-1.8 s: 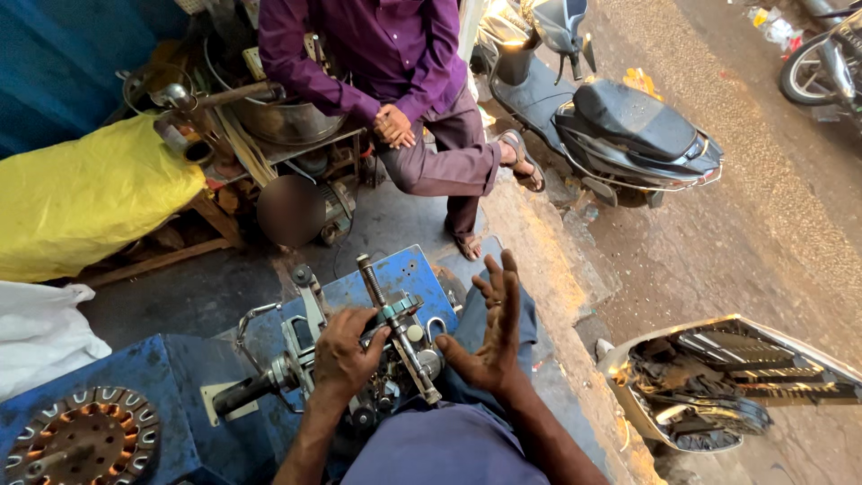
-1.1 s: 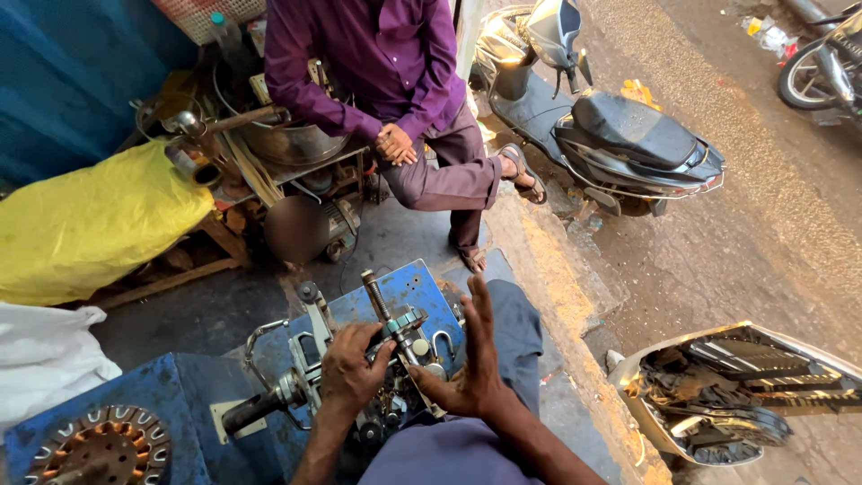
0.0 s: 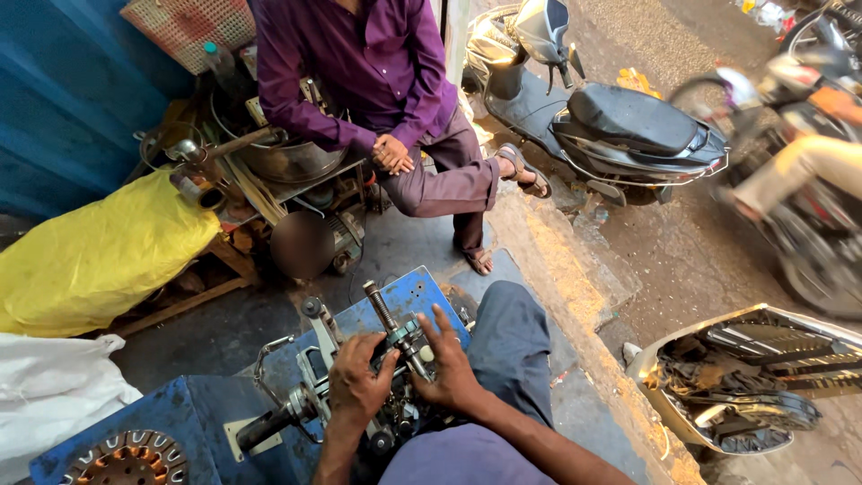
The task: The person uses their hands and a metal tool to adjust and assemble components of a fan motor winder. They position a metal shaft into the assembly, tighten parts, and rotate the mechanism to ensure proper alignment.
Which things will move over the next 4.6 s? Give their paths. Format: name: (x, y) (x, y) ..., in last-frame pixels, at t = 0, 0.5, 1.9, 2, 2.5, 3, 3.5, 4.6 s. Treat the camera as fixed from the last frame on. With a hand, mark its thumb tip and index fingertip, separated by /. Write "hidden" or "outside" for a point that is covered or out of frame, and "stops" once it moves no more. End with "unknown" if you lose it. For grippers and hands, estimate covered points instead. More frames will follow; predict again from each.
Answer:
left hand: (394, 354)/(382, 335) (371, 356)/(358, 306) (370, 332)/(370, 325) (371, 330)/(372, 326) (385, 332)/(381, 329) stops

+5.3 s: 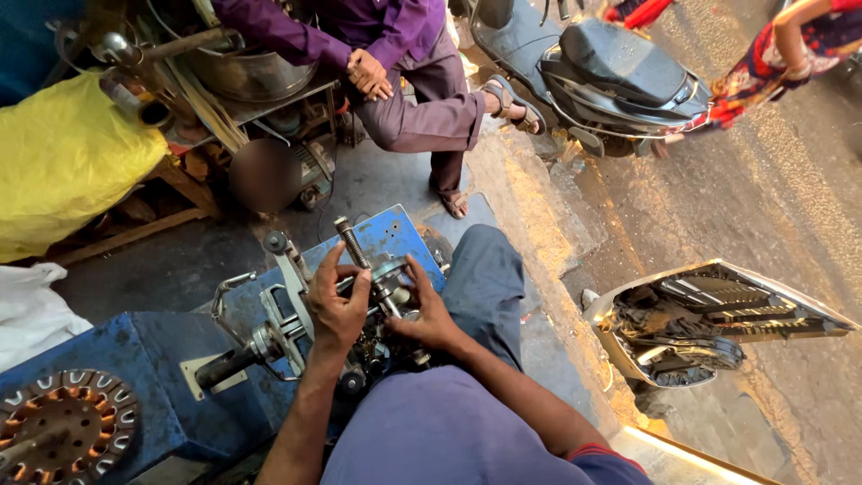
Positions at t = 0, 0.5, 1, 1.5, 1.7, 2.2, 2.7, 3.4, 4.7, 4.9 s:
left hand: (366, 273)/(342, 244) (345, 270)/(326, 244) (342, 275)/(324, 253) (341, 277)/(326, 253) (342, 278)/(327, 254) (356, 267)/(342, 245) stops
right hand: (391, 324)/(409, 257) (377, 323)/(394, 254) (374, 326)/(386, 262) (377, 329)/(381, 270) (379, 327)/(383, 266) (382, 318)/(373, 268) (385, 315)/(411, 251) (389, 318)/(404, 253) (384, 318)/(394, 254) (388, 314)/(380, 257)

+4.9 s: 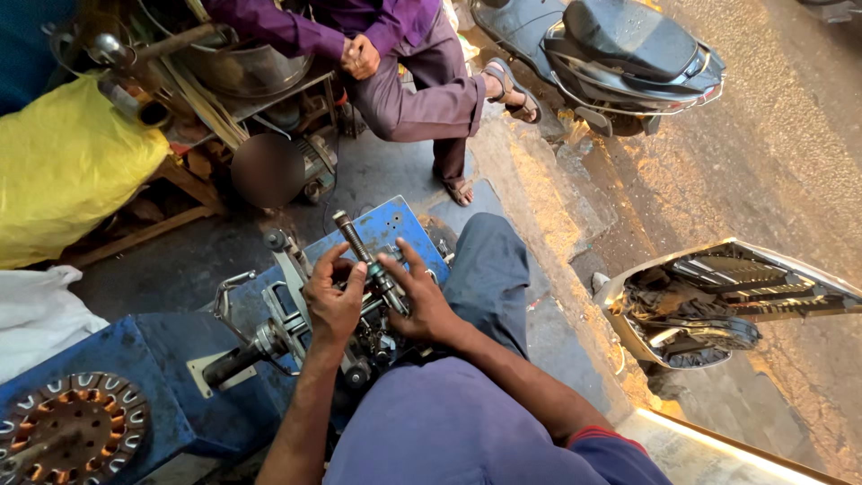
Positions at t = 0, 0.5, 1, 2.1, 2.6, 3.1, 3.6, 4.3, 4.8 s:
metal shaft with green-rimmed disc: (376, 268) (376, 267) (379, 263) (376, 267) (380, 267) (378, 268) (373, 270) (368, 252) (363, 275)
left hand: (361, 266)/(347, 245) (359, 267)/(345, 246) (359, 263)/(343, 240) (359, 278)/(347, 259) (356, 278)/(344, 261) (353, 281)/(344, 264) (353, 279)/(344, 262) (336, 266)/(325, 253) (301, 288)/(285, 271)
right hand: (392, 313)/(382, 256) (388, 320)/(391, 258) (388, 311)/(409, 242) (392, 313)/(397, 251) (392, 311)/(413, 251) (392, 320)/(406, 254) (389, 320)/(383, 260) (377, 304)/(362, 253) (366, 319)/(371, 264)

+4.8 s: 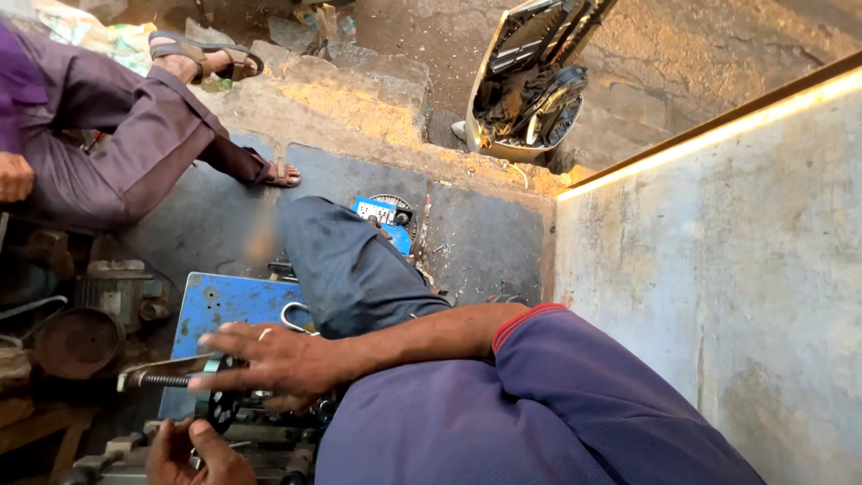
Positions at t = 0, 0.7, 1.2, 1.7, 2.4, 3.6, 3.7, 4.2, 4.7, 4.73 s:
metal shaft with green-rimmed disc: (215, 387) (220, 385) (223, 380) (228, 370) (224, 373) (226, 351) (214, 363) (232, 346) stops
left hand: (198, 429)/(171, 430) (211, 421)/(183, 420) (214, 414)/(188, 410) (214, 404)/(187, 402) (214, 401)/(187, 401) (214, 390)/(185, 388) (214, 390)/(184, 389) (215, 386)/(187, 383) (218, 381)/(188, 382) (219, 380)/(189, 383)
right hand: (269, 402)/(201, 381) (278, 400)/(209, 380) (281, 395)/(228, 340) (285, 387)/(204, 385) (275, 379)/(203, 380) (273, 375)/(224, 305) (273, 378)/(206, 337) (275, 370)/(236, 299) (283, 354)/(215, 330) (283, 354)/(217, 321)

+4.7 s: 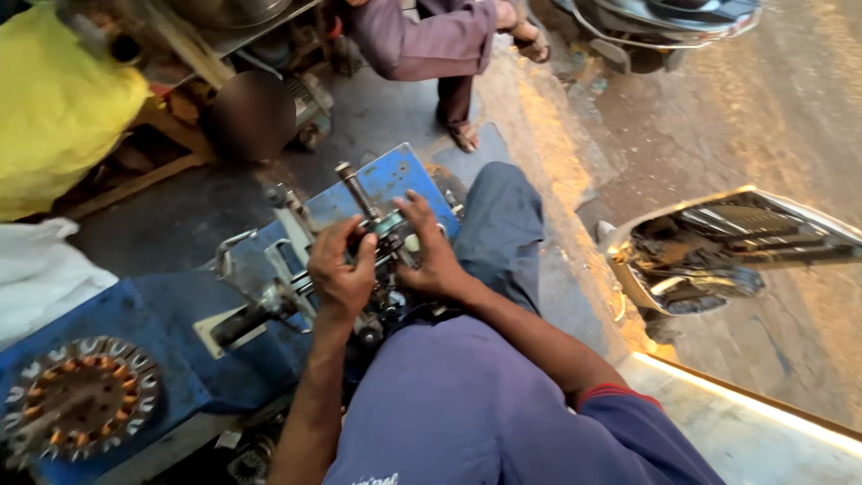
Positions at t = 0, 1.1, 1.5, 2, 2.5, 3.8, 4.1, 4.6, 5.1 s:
left hand: (368, 238)/(356, 221) (362, 238)/(352, 219) (363, 238)/(351, 220) (366, 240)/(353, 223) (356, 237)/(343, 218) (363, 239)/(349, 219) (361, 239)/(347, 218) (362, 237)/(348, 219) (335, 242)/(337, 217)

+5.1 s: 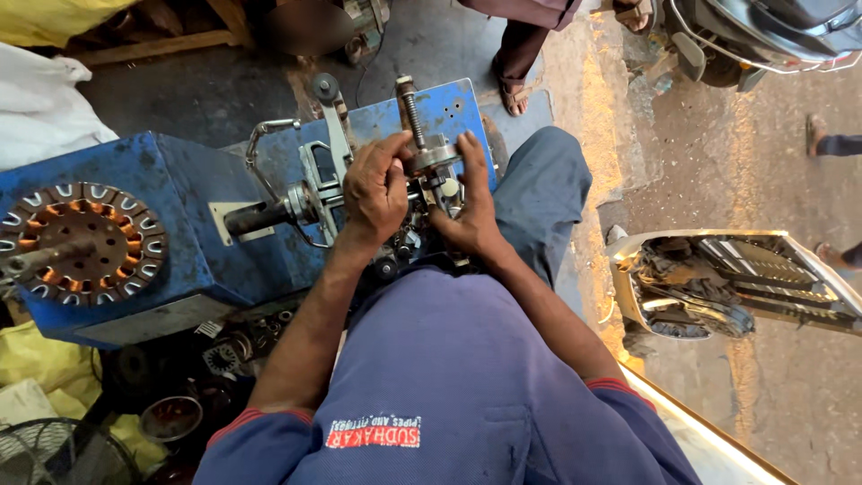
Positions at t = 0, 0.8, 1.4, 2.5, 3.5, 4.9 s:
left hand: (395, 162)/(407, 135) (396, 159)/(407, 131) (414, 164)/(413, 129) (408, 161)/(408, 129) stops
right hand: (435, 207)/(467, 137) (435, 207)/(475, 139) (435, 201)/(452, 143) (435, 207)/(442, 147) (433, 212)/(476, 143) (431, 210)/(475, 139)

